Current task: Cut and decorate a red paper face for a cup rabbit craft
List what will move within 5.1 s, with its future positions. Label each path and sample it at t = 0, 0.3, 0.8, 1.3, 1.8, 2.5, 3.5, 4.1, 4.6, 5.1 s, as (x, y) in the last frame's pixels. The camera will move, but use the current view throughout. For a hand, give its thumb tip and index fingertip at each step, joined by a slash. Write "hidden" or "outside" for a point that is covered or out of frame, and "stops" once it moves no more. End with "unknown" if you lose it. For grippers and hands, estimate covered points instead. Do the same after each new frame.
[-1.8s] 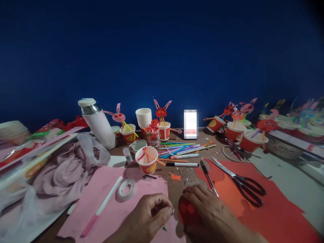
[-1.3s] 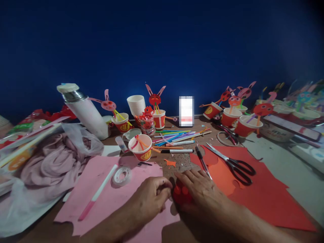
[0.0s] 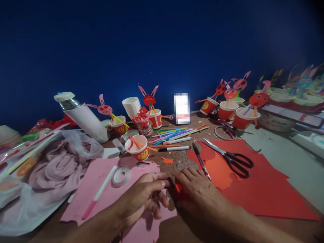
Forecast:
round red paper face with orange eyes: (180, 190) (177, 193) (178, 192) (172, 180) (155, 169) (176, 158) (183, 163) stops
left hand: (168, 183)/(170, 176) (169, 181)/(168, 175) (165, 185)/(165, 180) (162, 181)/(162, 180) (150, 173)/(149, 175) (153, 177)/(151, 187) (166, 161)/(168, 165) (163, 163)/(163, 166) (163, 164)/(167, 164) (161, 164)/(165, 164)
right hand: (178, 194)/(173, 181) (176, 198)/(169, 185) (182, 199)/(167, 187) (171, 182)/(157, 160) (163, 164)/(162, 160) (183, 152)/(188, 158) (189, 158)/(193, 159) (188, 151)/(190, 153) (188, 152)/(187, 154) (187, 153)/(185, 157)

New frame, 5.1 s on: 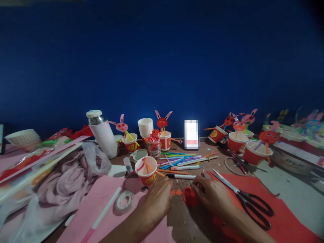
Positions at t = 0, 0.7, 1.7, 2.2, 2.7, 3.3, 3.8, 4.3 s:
small orange paper scrap: (173, 192) (179, 185) hidden hidden (190, 192) (180, 206) (177, 211) (173, 217)
left hand: (168, 193)/(172, 194) (176, 189)/(180, 183) unknown
right hand: (197, 185)/(194, 189) (189, 181)/(189, 192) (183, 187)/(180, 188) (177, 185)/(178, 181) (178, 191)/(170, 196) (178, 192)/(185, 200) (184, 225)/(183, 232) (174, 217)/(176, 224)

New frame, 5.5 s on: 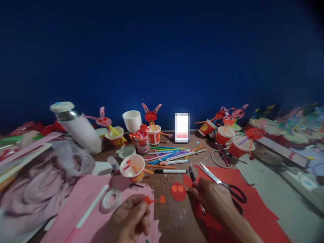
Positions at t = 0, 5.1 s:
left hand: (153, 201)/(147, 203) (172, 195)/(170, 201)

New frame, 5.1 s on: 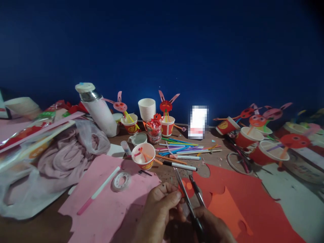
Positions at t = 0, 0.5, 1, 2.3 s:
small orange paper scrap: hidden (191, 218) (187, 212) (182, 206)
black-handled scissors: hidden (207, 194) (197, 194) (197, 194)
left hand: (182, 192)/(179, 197) (191, 215)/(187, 212) (189, 208)/(183, 204) (182, 200)/(176, 205)

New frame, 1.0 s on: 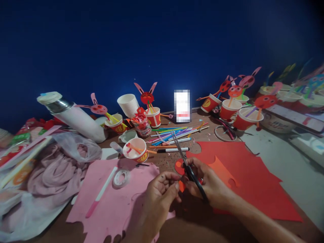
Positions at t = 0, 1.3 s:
left hand: (181, 182)/(177, 180) (175, 178)/(172, 183)
right hand: (183, 185)/(185, 171) (176, 187)/(182, 172)

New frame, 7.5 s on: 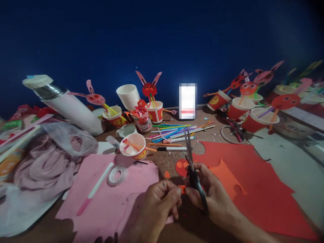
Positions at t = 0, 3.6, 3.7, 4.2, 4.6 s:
small orange paper scrap: (182, 189) (162, 178) (163, 178) (161, 178) (166, 182)
black-handled scissors: (194, 173) hidden (177, 196) (185, 179) (197, 170)
left hand: (182, 186)/(178, 201) (161, 184)/(163, 184) (162, 184)/(162, 183) (161, 183)/(161, 186) (164, 183)/(165, 190)

